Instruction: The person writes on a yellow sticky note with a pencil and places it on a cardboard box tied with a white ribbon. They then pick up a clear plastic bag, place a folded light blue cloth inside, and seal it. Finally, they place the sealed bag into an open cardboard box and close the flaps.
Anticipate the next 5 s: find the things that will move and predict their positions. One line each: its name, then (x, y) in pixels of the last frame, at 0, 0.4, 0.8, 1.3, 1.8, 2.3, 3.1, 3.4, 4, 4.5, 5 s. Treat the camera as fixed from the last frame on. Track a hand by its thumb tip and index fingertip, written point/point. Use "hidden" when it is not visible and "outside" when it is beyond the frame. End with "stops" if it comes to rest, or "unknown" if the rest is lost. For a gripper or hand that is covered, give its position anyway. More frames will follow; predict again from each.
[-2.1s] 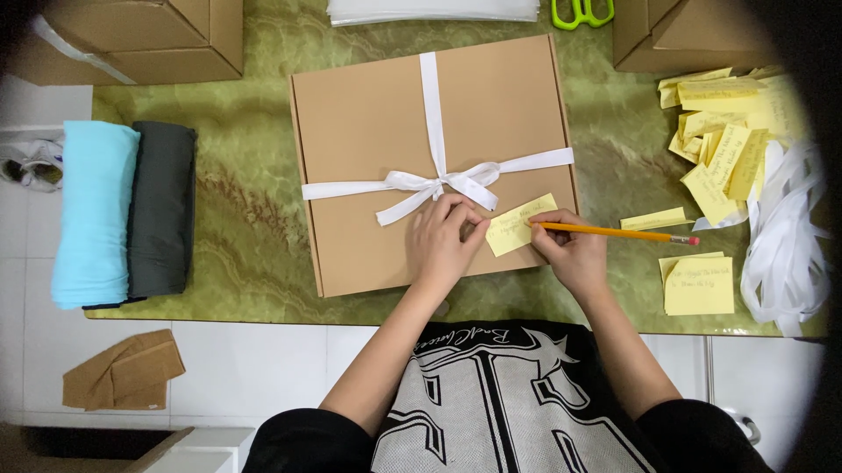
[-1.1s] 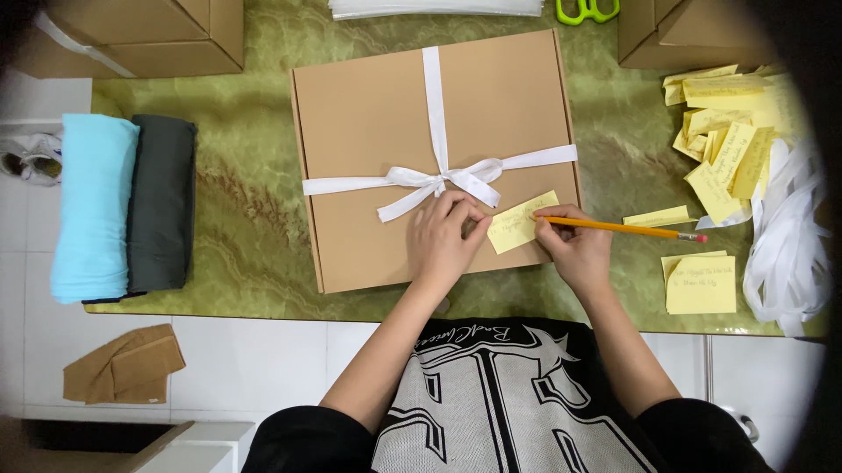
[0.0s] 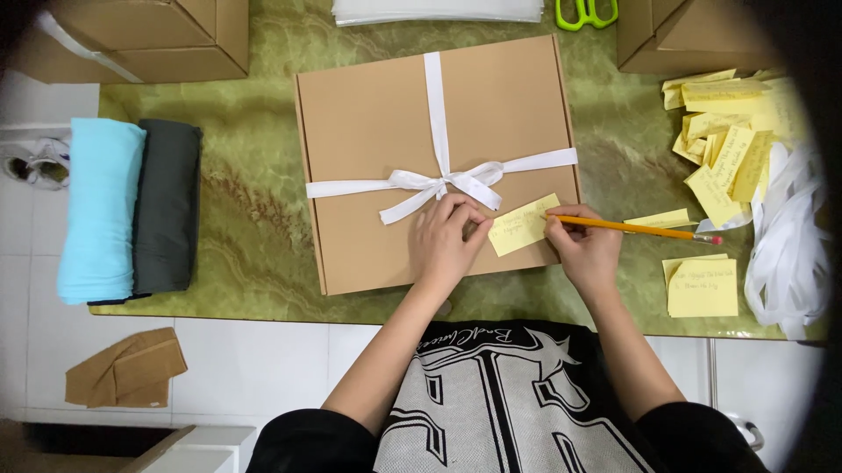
orange pencil with eraser: (631, 229) (629, 229) (631, 231) (634, 232) (633, 235) (654, 190) (651, 200) (657, 197) stops
yellow sticky note: (524, 225) (523, 225) (524, 224) (524, 226) (524, 225) (529, 225) (527, 225) (530, 211) (513, 110) (462, 152) (457, 154)
left hand: (488, 224)/(477, 226) (488, 223)/(476, 226) (488, 223)/(477, 225) (491, 224)/(478, 226) (490, 224)/(479, 225) (493, 224)/(484, 225) (496, 227)/(487, 228) (501, 217)/(492, 217) (444, 132)/(444, 114) (430, 142)/(423, 118) (424, 162)/(410, 129)
right hand: (554, 218)/(549, 212) (554, 219)/(550, 214) (557, 217)/(553, 212) (562, 219)/(557, 214) (564, 217)/(560, 211) (624, 218)/(613, 233) (608, 211)/(605, 230) (603, 170)/(598, 169) (541, 102)/(548, 93) (474, 141)/(470, 129) (468, 147)/(473, 128)

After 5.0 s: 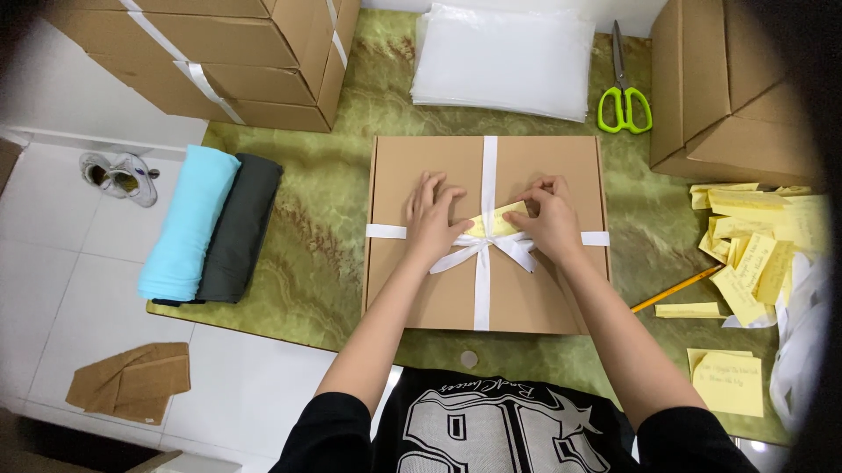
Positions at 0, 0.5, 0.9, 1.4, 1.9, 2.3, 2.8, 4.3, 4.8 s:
yellow sticky note: (497, 221) (498, 219) (498, 220) (499, 216) (498, 214) (501, 177) outside outside outside
cardboard box tied with white ribbon: (487, 234) (487, 234) (487, 234) (488, 229) (490, 233) (494, 205) outside outside outside
left hand: (469, 224)/(461, 194) (468, 230)/(462, 195) (460, 222)/(457, 197) (383, 254)/(353, 240) (385, 270)/(367, 268) (362, 260)/(366, 259) outside (145, 17)/outside (272, 89)/(239, 58)
right hand: (509, 217)/(516, 201) (526, 220)/(550, 176) (524, 202)/(549, 171) (603, 274)/(621, 267) (610, 281)/(594, 274) (648, 271)/(634, 246) (615, 23)/outside outside (410, 146)/(402, 131)

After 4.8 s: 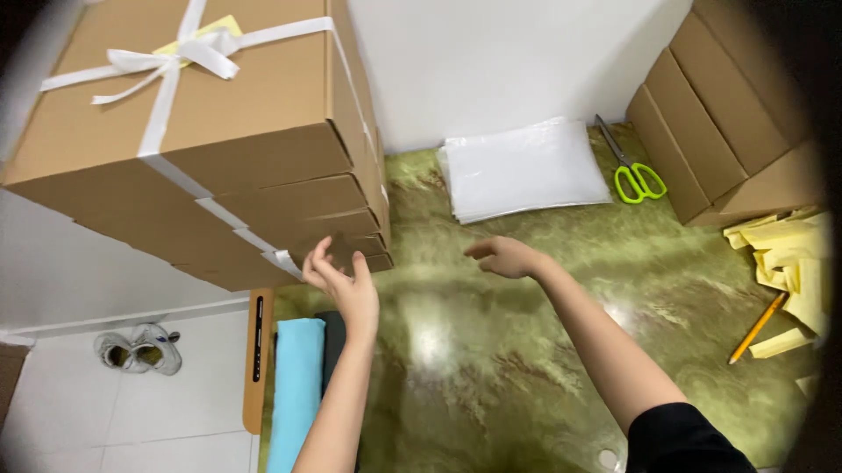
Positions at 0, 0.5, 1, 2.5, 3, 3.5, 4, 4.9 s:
clear plastic zip bag: (524, 168) (524, 168) (524, 168) (551, 214) (561, 260) (543, 300) (511, 333) (525, 321)
left hand: (360, 256)/(331, 240) (476, 260)/(456, 248) (478, 223)/(449, 214) (484, 251)/(475, 255) (501, 308)/(490, 307) (449, 340)/(439, 340) (413, 343)/(382, 340) (493, 304)/(487, 291)
right hand: (482, 264)/(466, 251) (599, 231)/(604, 206) (598, 209)/(603, 197) (622, 265)/(616, 266) (641, 326)/(633, 334) (620, 308)/(615, 304) (644, 297)/(611, 309) (658, 331)/(654, 320)

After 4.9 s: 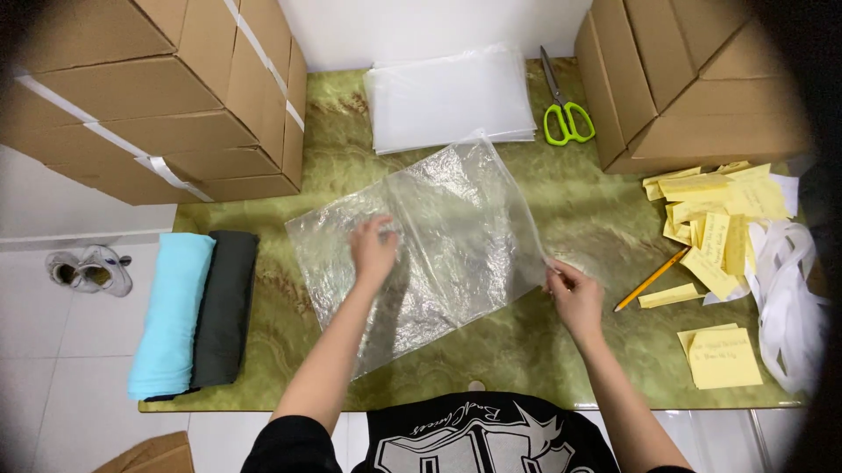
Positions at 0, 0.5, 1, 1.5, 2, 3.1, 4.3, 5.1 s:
clear plastic zip bag: (418, 252) (399, 273) (403, 283) (405, 281) (456, 248) (396, 289) (430, 268) (413, 297)
rolled light blue cloth: (171, 315) (171, 315) (171, 315) (171, 315) (171, 315) (171, 315) (193, 298) (554, 384)
left hand: (395, 235)/(391, 222) (486, 262)/(485, 260) (496, 280)/(496, 282) (493, 309)/(490, 298) (490, 317)/(502, 301) (380, 389)/(392, 378) (207, 311)/(169, 308) (519, 377)/(504, 371)
right hand: (550, 273)/(548, 262) (495, 321)/(489, 308) (519, 253)/(519, 236) (500, 254)/(511, 213) (554, 299)/(560, 282) (438, 358)/(447, 328) (526, 332)/(541, 319) (549, 369)/(564, 364)

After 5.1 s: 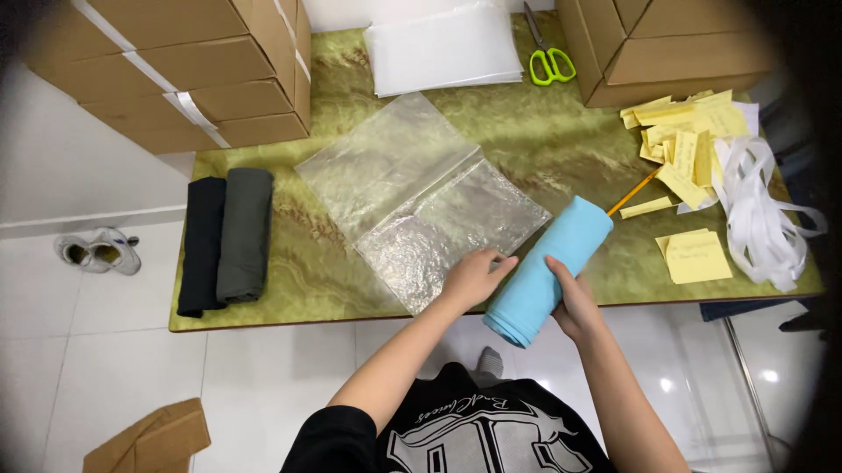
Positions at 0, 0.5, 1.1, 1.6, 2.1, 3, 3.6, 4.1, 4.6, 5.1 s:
clear plastic zip bag: (421, 200) (424, 198) (431, 191) (464, 193) (467, 189) (474, 191) (455, 187) (460, 187) (450, 184) (450, 205)
rolled light blue cloth: (549, 271) (587, 260) (577, 285) (526, 238) (465, 181) (467, 182) (414, 144) (407, 139) (380, 123) (397, 134)
left hand: (518, 256)/(505, 264) (474, 284)/(480, 262) (467, 246)/(467, 239) (520, 237)/(523, 234) (533, 227)/(531, 227) (458, 244)/(412, 239) (440, 256)/(413, 246) (410, 237)/(408, 243) (404, 241)/(403, 249) (396, 254)/(396, 260)
right hand: (543, 248)/(557, 258) (573, 247)/(610, 216) (574, 290)/(558, 230) (525, 228)/(519, 197) (470, 177)/(477, 149) (480, 240)/(459, 199) (434, 201)/(403, 164) (423, 184)/(408, 159) (393, 170)/(379, 137) (501, 220)/(511, 184)

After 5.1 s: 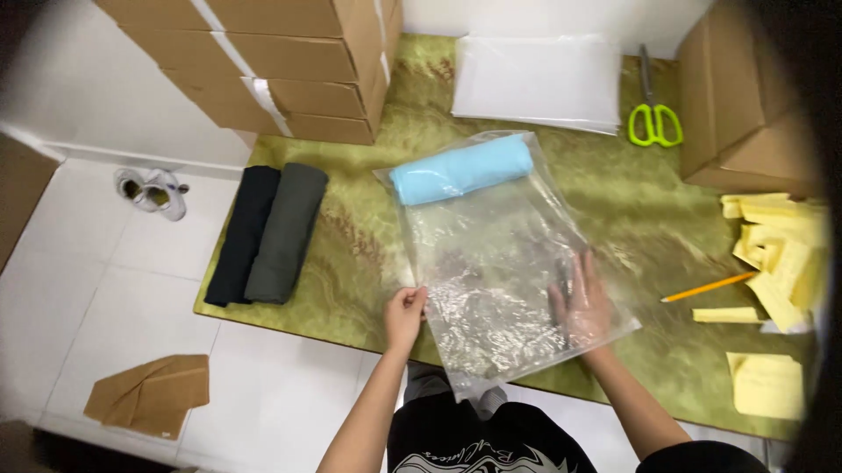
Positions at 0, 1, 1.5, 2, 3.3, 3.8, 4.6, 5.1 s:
clear plastic zip bag: (497, 256) (495, 283) (482, 280) (487, 283) (487, 262) stops
rolled light blue cloth: (462, 169) (468, 187) (463, 193) (473, 183) stops
left hand: (427, 290)/(426, 295) (448, 228)/(433, 201) (450, 255)/(445, 220) (446, 269)/(437, 239) (445, 268)/(430, 239) (491, 330)/(481, 297) (559, 364)/(575, 357) (451, 371)/(453, 347)
right hand: (549, 291)/(572, 256) (524, 236)/(529, 204) (477, 241)/(471, 206) (490, 256)/(489, 230) (497, 275)/(494, 249) (594, 331)/(600, 304) (605, 356)/(601, 358) (604, 365)/(602, 370)

